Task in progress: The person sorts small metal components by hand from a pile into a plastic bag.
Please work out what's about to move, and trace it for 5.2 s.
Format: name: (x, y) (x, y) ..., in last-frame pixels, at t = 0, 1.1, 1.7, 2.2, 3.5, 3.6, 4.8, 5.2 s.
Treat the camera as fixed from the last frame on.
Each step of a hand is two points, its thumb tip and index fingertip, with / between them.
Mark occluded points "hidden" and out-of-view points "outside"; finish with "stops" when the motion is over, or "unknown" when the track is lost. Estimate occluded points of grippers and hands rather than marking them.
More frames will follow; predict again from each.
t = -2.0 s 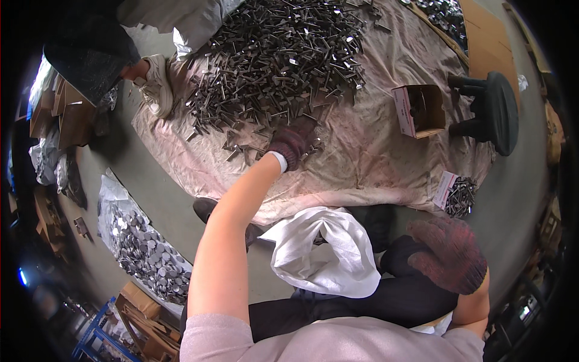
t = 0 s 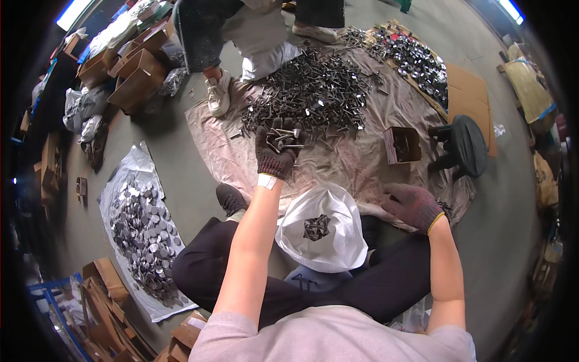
handful of T-shaped metal components: (284, 139) (295, 193) (300, 217) (302, 222) (330, 272) (331, 269) (310, 250) (313, 252)
left hand: (261, 127)/(277, 119) (260, 180)/(294, 165) (275, 201)/(303, 182) (269, 206)/(304, 192) (336, 261)/(346, 243) (337, 262)/(347, 244) (273, 235)/(311, 220) (278, 234)/(318, 222)
right hand: (388, 204)/(389, 191) (321, 206)/(323, 198) (321, 221)/(321, 204) (324, 226)/(324, 214) (259, 206)/(261, 205) (257, 200)/(259, 199) (333, 255)/(331, 240) (321, 245)/(321, 232)

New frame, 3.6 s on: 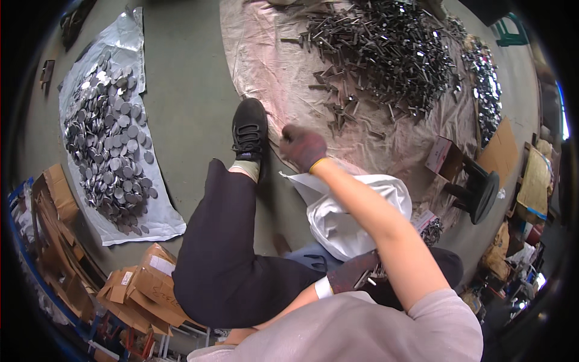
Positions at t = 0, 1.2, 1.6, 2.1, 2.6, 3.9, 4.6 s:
handful of T-shaped metal components: (369, 277) (370, 263) (370, 264) (373, 254) (364, 252) (364, 261) (416, 230)
left hand: (381, 274)/(393, 257) (347, 245)/(389, 235) (351, 243)/(392, 238) (352, 243)/(391, 231) (336, 233)/(385, 223) (347, 242)/(385, 230) (400, 258)/(397, 218)
right hand: (286, 139)/(286, 136) (390, 277)/(402, 268) (393, 272)/(403, 263) (348, 296)/(350, 297) (383, 278)/(393, 274) (395, 266)/(403, 260) (430, 234)/(412, 214)

